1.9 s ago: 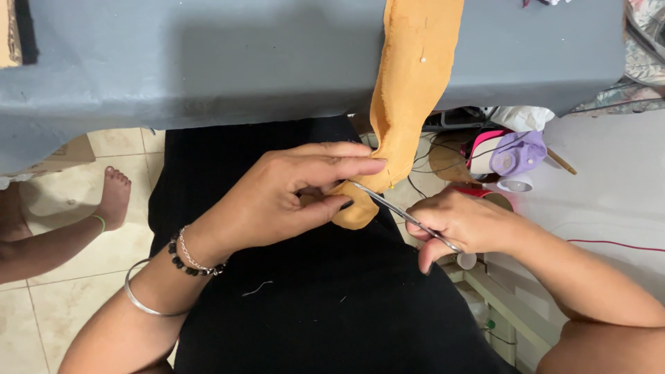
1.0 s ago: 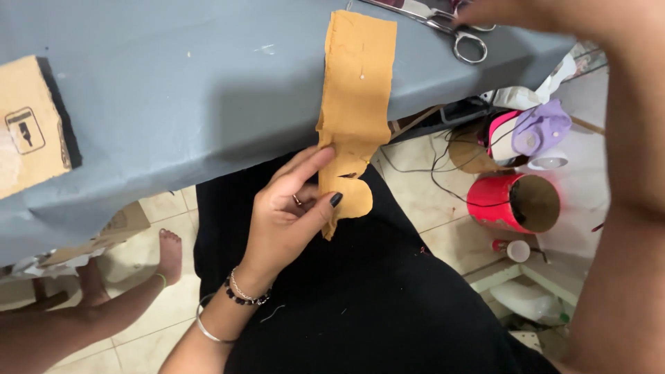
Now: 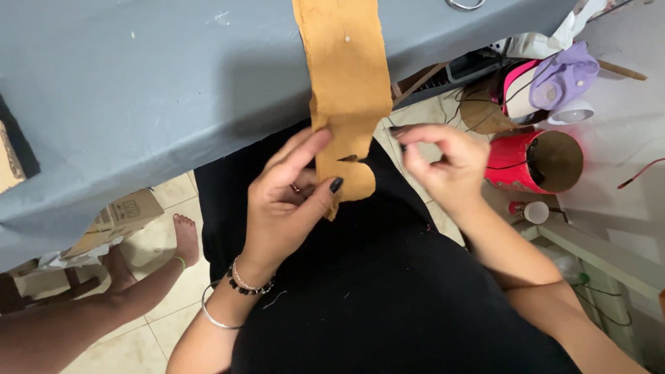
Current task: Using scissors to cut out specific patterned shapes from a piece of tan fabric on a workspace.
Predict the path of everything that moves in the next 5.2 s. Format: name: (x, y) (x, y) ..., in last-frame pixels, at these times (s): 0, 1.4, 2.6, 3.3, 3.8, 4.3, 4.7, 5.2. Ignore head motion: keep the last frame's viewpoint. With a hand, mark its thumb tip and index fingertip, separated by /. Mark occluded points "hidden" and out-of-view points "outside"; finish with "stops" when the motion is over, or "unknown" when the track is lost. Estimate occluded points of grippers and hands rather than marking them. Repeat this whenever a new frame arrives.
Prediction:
tan fabric piece: (349, 99) (350, 90) (352, 101) (358, 99) (354, 87) (358, 84) (354, 80) (348, 93)
left hand: (336, 184)/(323, 137) (355, 184)/(347, 157) (351, 197)/(340, 143) (361, 201)/(376, 168) (367, 161)/(379, 137) (366, 166)/(388, 167) (392, 173)/(396, 135) (362, 160)/(359, 116)
right hand: (407, 142)/(404, 139) (376, 181)/(382, 184) (383, 197)/(399, 188) (388, 144)/(393, 134) (406, 136)/(394, 123) (407, 131)/(400, 115) (404, 134)/(396, 119) (455, 39)/(446, 42)

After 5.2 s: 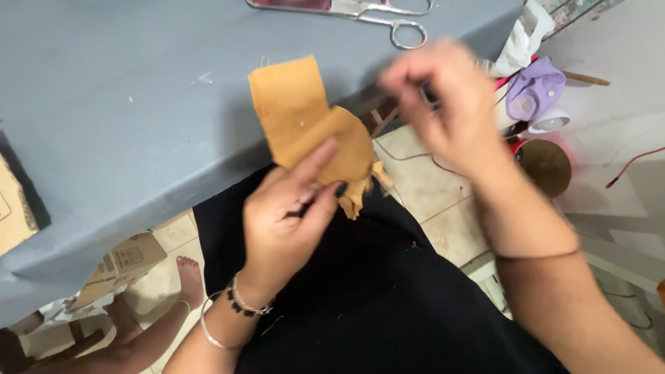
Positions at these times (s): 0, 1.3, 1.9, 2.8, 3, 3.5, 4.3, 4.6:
tan fabric piece: (317, 130) (278, 10) (274, 47) (291, 68) (292, 67) (304, 77) (307, 84) (305, 86)
metal scissors: (359, 9) (536, 46) (383, 159) (361, 163) (362, 164) (369, 167) (365, 172) (364, 170)
left hand: (337, 185)/(328, 148) (263, 61)/outside (290, 100)/(250, 21) (328, 137)/(300, 55) (326, 132)/(304, 61) (340, 139)/(314, 67) (340, 140)/(301, 90) (340, 145)/(307, 90)
right hand: (402, 77)/(394, 80) (517, 118)/(521, 62) (401, 236)/(398, 198) (357, 229)/(363, 193) (356, 229)/(366, 196) (370, 238)/(371, 200) (367, 236)/(362, 209) (357, 241)/(361, 202)

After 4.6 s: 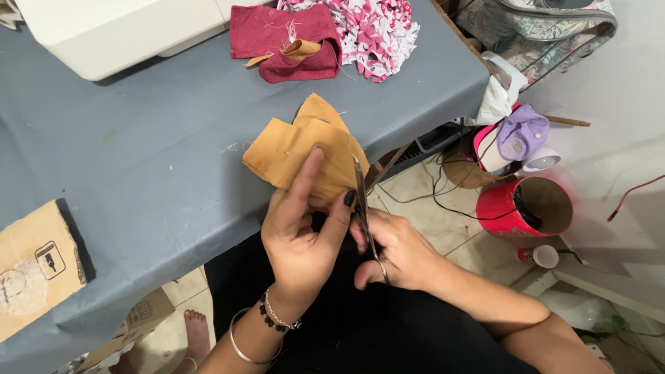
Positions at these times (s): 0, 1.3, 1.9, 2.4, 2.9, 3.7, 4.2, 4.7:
tan fabric piece: (312, 152) (313, 156) (310, 154) (321, 147) (334, 144) (339, 148) (338, 154) (347, 160)
metal scissors: (365, 218) (369, 225) (380, 208) (445, 218) (418, 237) (389, 223) stops
left hand: (343, 198)/(314, 156) (328, 210)/(294, 147) (314, 189)/(284, 134) (329, 180)/(302, 116) (352, 183)/(324, 120) (371, 191)/(333, 139) (370, 195)/(327, 143) (365, 199)/(328, 144)
right hand: (362, 282)/(364, 247) (372, 288)/(373, 263) (398, 265)/(386, 250) (466, 276)/(470, 259) (451, 298)/(439, 275) (387, 284)/(383, 252) (392, 279)/(386, 258) (392, 283)/(391, 262)

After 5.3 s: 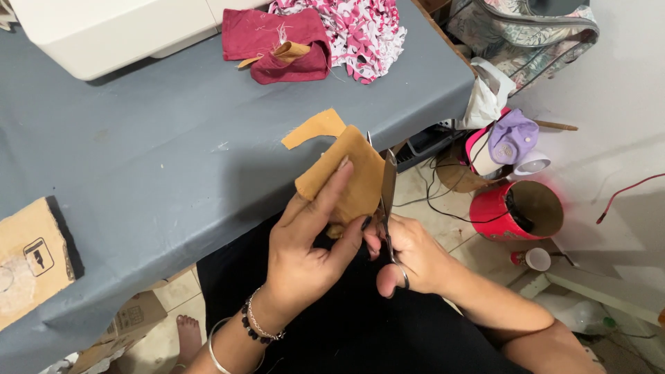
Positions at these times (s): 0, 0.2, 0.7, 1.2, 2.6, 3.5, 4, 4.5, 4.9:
tan fabric piece: (345, 171) (340, 172) (335, 176) (332, 188) (332, 227) (330, 234) (337, 227) (337, 234) (336, 236)
metal scissors: (386, 213) (385, 217) (390, 230) (395, 242) (402, 253) (406, 258) stops
left hand: (361, 220)/(345, 168) (354, 217)/(332, 166) (341, 229)/(333, 164) (325, 247)/(338, 179) (322, 272)/(345, 213) (326, 257)/(338, 220) (330, 264)/(338, 214) (328, 276)/(343, 220) (329, 282)/(343, 216)
right hand: (393, 286)/(378, 250) (389, 283)/(381, 253) (392, 289)/(390, 261) (394, 298)/(403, 270) (415, 308)/(415, 280) (429, 311)/(423, 280) (422, 310)/(419, 278) (436, 312)/(434, 282) (432, 310)/(420, 278)

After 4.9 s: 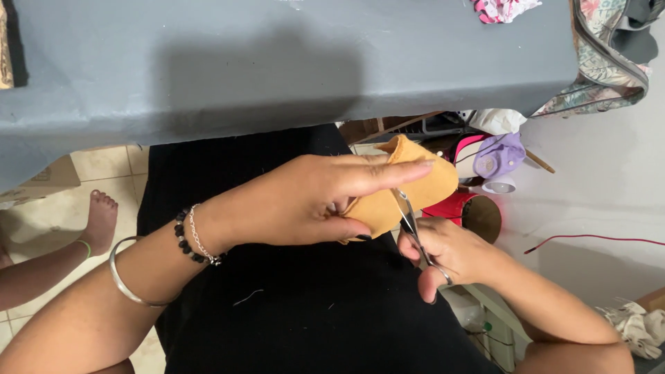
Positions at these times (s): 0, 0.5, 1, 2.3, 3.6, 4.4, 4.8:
tan fabric piece: (400, 187) (400, 189) (406, 190) (395, 202) (383, 176) (373, 148) (387, 142)
metal scissors: (415, 234) (409, 234) (408, 234) (403, 240) (465, 178) (451, 166) (522, 186)
left hand: (364, 233)/(426, 168) (361, 234)/(421, 168) (364, 237)/(429, 173) (361, 248)/(422, 183) (377, 234)/(381, 166) (377, 185)/(386, 141) (380, 192)/(393, 129)
right hand: (433, 292)/(417, 255) (427, 293)/(420, 258) (425, 294)/(414, 254) (418, 296)/(417, 255) (395, 210)/(421, 180) (388, 193)/(407, 178) (450, 211)/(472, 177)

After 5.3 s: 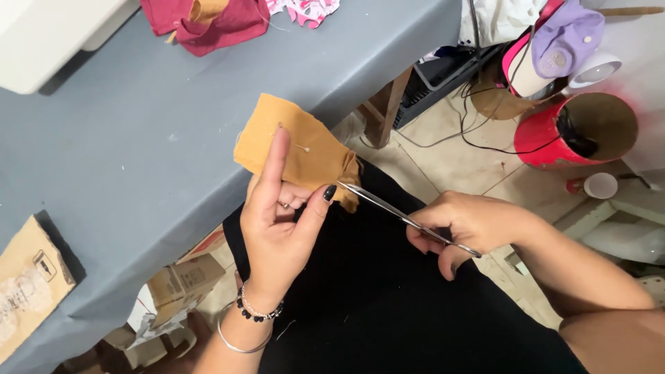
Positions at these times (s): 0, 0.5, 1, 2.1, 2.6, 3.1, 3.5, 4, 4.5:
tan fabric piece: (299, 150) (310, 155) (310, 154) (299, 159) (294, 164) (297, 169) (292, 169) (291, 169) (299, 174)
metal scissors: (405, 218) (402, 215) (373, 206) (368, 208) (366, 204) (365, 209) (366, 208) (365, 211) (369, 213)
left hand: (327, 191)/(276, 139) (336, 193)/(285, 141) (337, 191)/(290, 142) (339, 189)/(276, 152) (337, 194)/(274, 161) (342, 200)/(288, 166) (336, 198)/(276, 164) (334, 205)/(280, 168) (335, 213)/(293, 176)
right hand: (439, 280)/(426, 249) (437, 272)/(415, 248) (379, 266)/(385, 233) (367, 264)/(375, 234) (367, 266)/(377, 239) (368, 273)/(367, 233) (365, 271)/(376, 243) (372, 274)/(375, 246) (373, 272)/(376, 241)

